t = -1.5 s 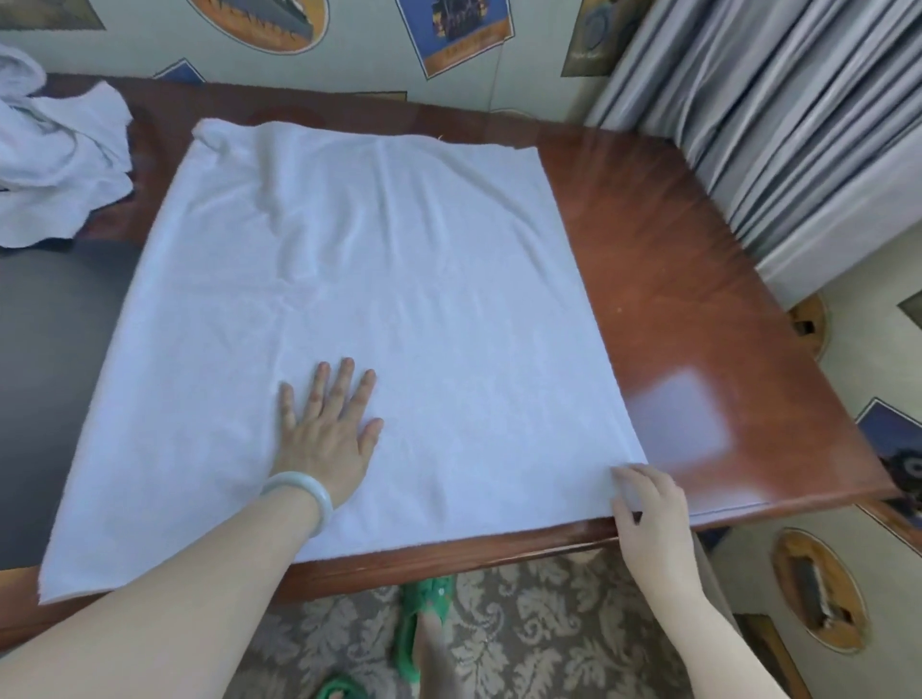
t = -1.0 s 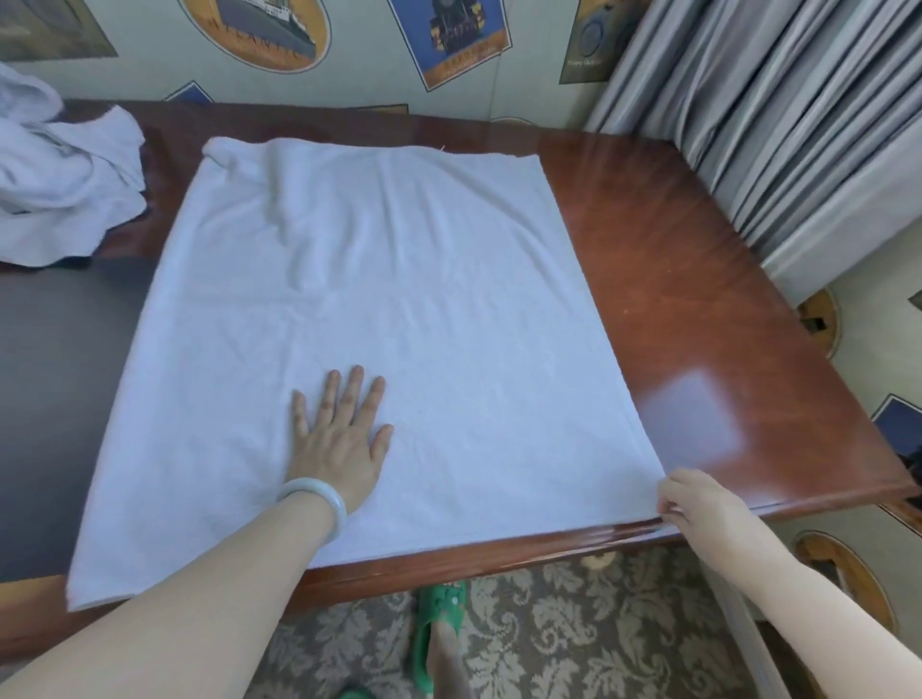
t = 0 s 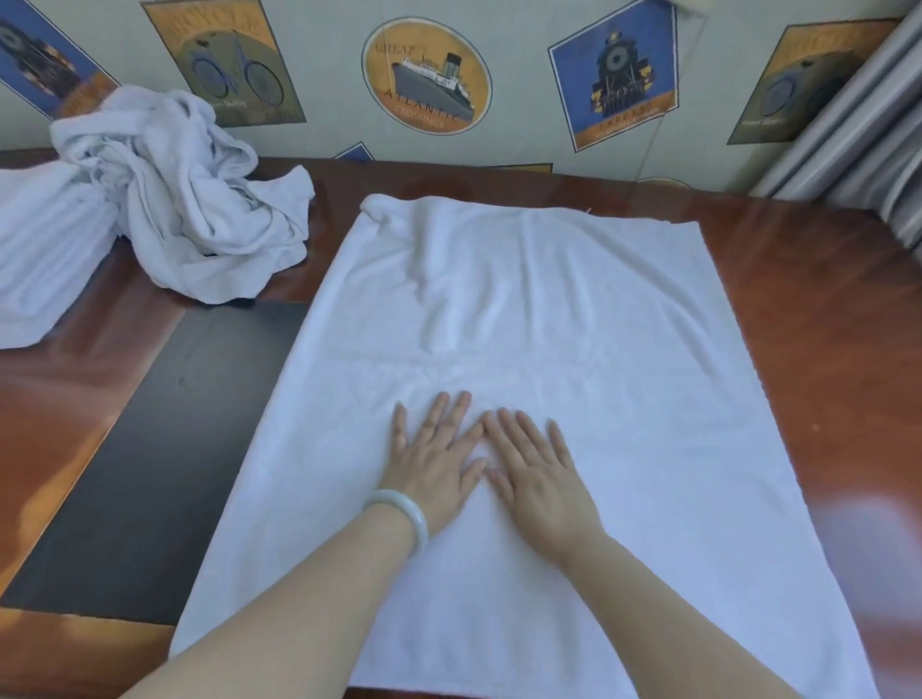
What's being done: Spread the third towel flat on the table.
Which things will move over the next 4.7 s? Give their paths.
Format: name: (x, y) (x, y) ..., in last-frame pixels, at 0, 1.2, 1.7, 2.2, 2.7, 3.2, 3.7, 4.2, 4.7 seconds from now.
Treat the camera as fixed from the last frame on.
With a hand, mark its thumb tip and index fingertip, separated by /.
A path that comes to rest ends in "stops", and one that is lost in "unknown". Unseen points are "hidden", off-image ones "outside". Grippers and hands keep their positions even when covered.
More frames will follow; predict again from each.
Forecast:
white towel: (530, 418) (524, 352) (511, 339) (507, 351) (496, 285) (481, 280) (466, 265) (473, 280) (481, 277)
left hand: (478, 455)/(479, 406) (411, 412)/(402, 382) (365, 327)/(355, 297) (349, 400)/(339, 378) (370, 306)/(369, 296) (351, 230)/(362, 226) (343, 190)/(353, 185) (341, 216)/(335, 219) (397, 258)/(390, 243)
right hand: (492, 463)/(495, 412) (467, 383)/(471, 347) (459, 340)/(458, 326) (447, 389)/(450, 372) (424, 285)/(435, 289) (457, 242)/(449, 233) (454, 229)/(456, 227) (459, 226)/(462, 224) (411, 248)/(416, 237)

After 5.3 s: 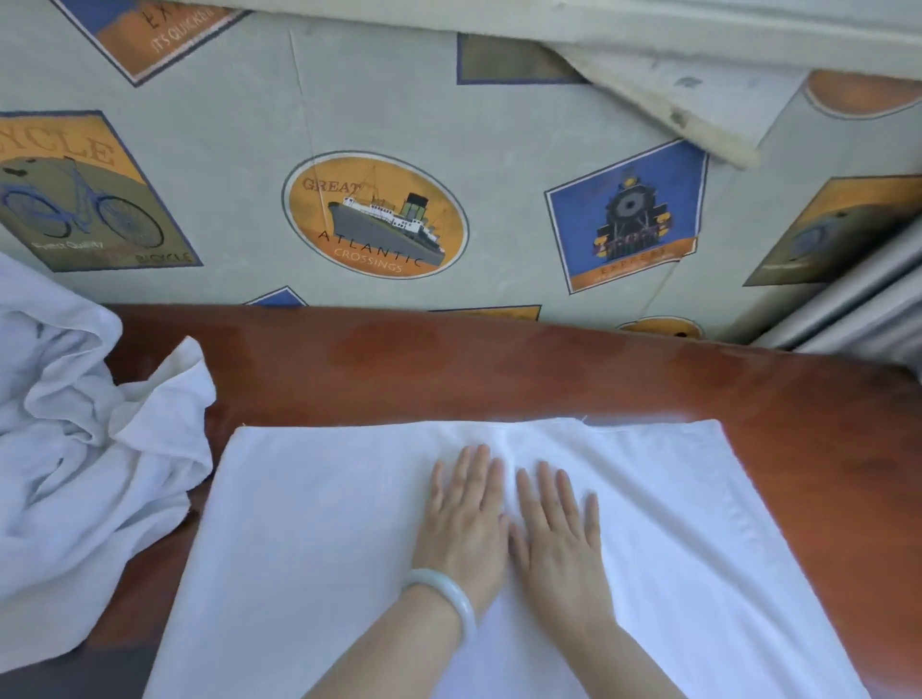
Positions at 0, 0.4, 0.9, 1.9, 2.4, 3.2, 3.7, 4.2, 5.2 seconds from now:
white towel: (497, 576) (480, 571) (505, 561) (550, 524) (560, 510) (539, 520) (531, 522) (531, 530) (515, 548)
left hand: (496, 511)/(490, 466) (507, 511)/(491, 465) (506, 509)/(490, 464) (552, 442)/(562, 413) (536, 425)/(534, 424) (505, 409)/(503, 419) (498, 442)/(466, 429) (453, 443)/(429, 425) (283, 421)/(267, 431)
right hand: (513, 517)/(528, 465) (723, 449)/(711, 432) (718, 420)/(731, 421) (701, 427)/(713, 431) (723, 425)/(743, 447) (718, 409)/(730, 430) (716, 412)/(728, 423) (636, 440)/(644, 408) (635, 439)/(643, 407)

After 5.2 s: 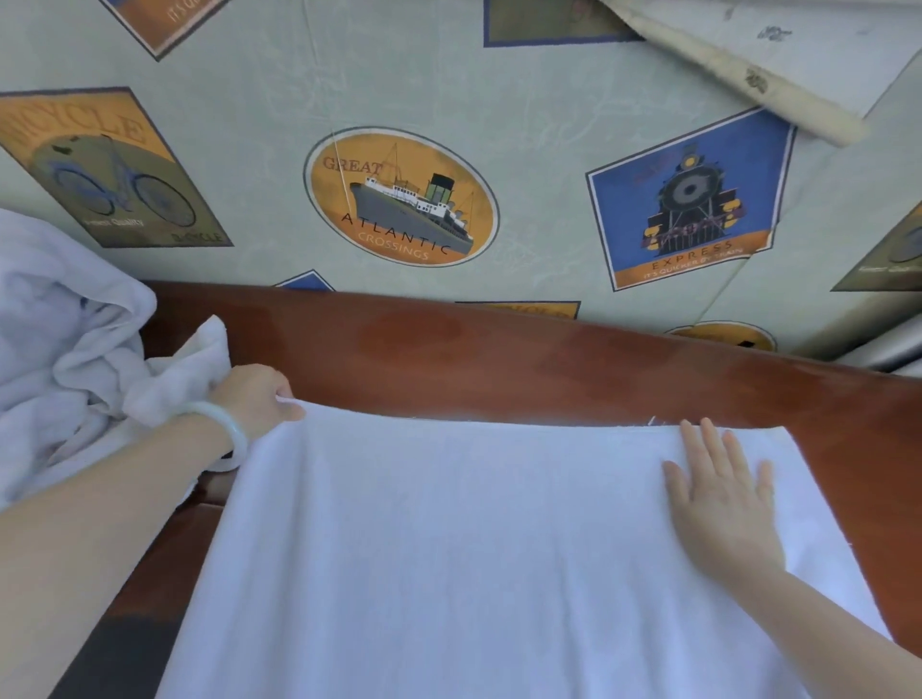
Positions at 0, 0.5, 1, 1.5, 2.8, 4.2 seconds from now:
white towel: (526, 569) (533, 570) (503, 591) (542, 628) outside outside
left hand: (298, 407)/(282, 416) (402, 467)/(379, 416) (577, 564)/(564, 506) (578, 553)/(566, 486) (571, 550)/(564, 489) outside
right hand: (678, 462)/(693, 425) (678, 462)/(691, 426) (674, 462)/(689, 423) (782, 565)/(797, 513) outside outside

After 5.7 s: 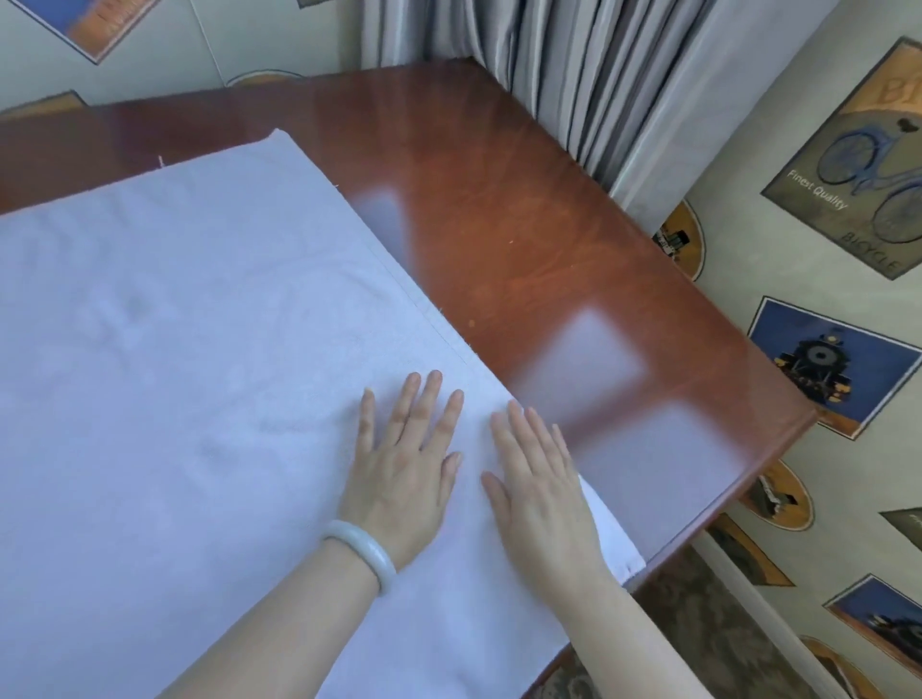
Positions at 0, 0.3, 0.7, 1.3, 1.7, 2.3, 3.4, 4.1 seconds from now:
white towel: (245, 432) (168, 478) (157, 489) (138, 513) (108, 607) (59, 650) (105, 429) (68, 344)
left hand: (447, 453)/(442, 404) (201, 477)/(168, 435) (8, 642)/outside outside outside outside/(3, 698) (73, 500)/(91, 448) outside
right hand: (497, 471)/(508, 415) (492, 461)/(523, 424) (292, 468)/(304, 409) (122, 578)/(127, 496) outside/(57, 671) outside (66, 468)/(74, 417) (74, 245)/(104, 202)

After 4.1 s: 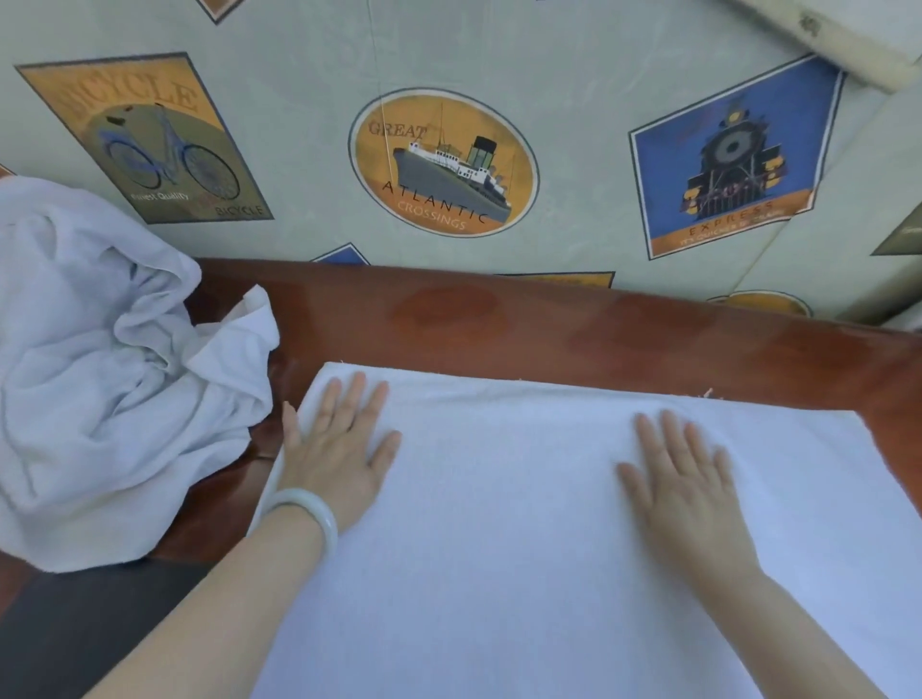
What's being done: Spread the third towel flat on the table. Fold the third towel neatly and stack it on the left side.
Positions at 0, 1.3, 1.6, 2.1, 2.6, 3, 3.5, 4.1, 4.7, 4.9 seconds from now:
white towel: (576, 555) (553, 557) (592, 658) outside outside outside outside outside outside outside
left hand: (388, 428)/(376, 379) (648, 485)/(640, 427) outside/(546, 660) outside outside unknown
right hand: (629, 459)/(648, 412) (786, 471)/(811, 429) outside/(774, 652) outside outside unknown

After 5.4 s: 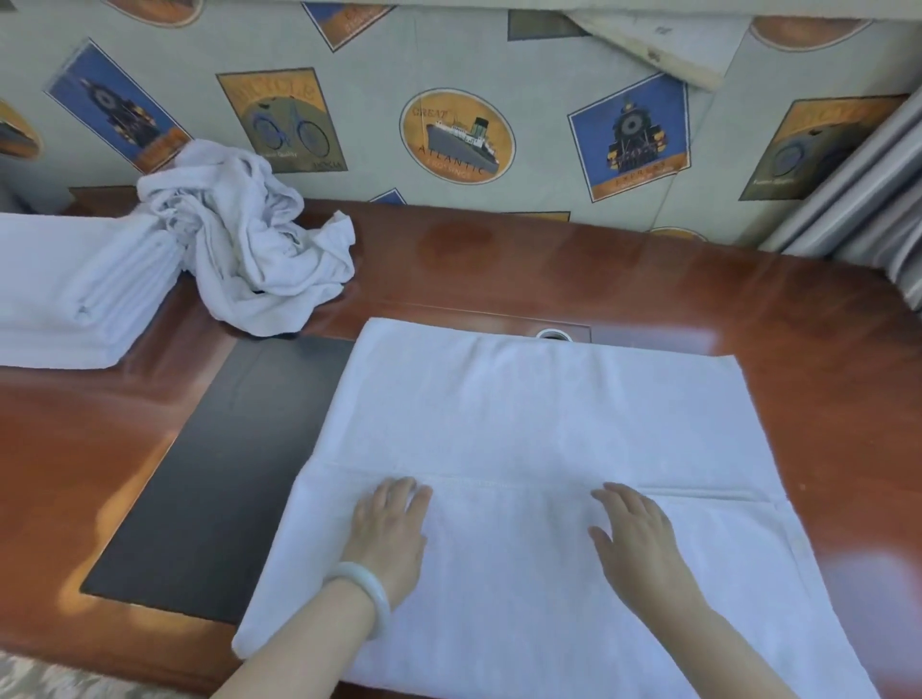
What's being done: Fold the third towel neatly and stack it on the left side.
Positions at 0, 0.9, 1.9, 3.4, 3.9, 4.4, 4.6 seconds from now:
white towel: (547, 504) (527, 402) (514, 401) (447, 387) (449, 402) (443, 417) (443, 422)
left hand: (423, 527)/(427, 478) (362, 345)/(357, 340) (370, 318)/(366, 330) (348, 369)/(341, 374) (322, 434)/(309, 455) (293, 453)/(284, 479) (353, 426)/(341, 400)
right hand: (597, 527)/(596, 490) (635, 372)/(629, 365) (577, 347)/(587, 352) (368, 350)/(362, 330) stops

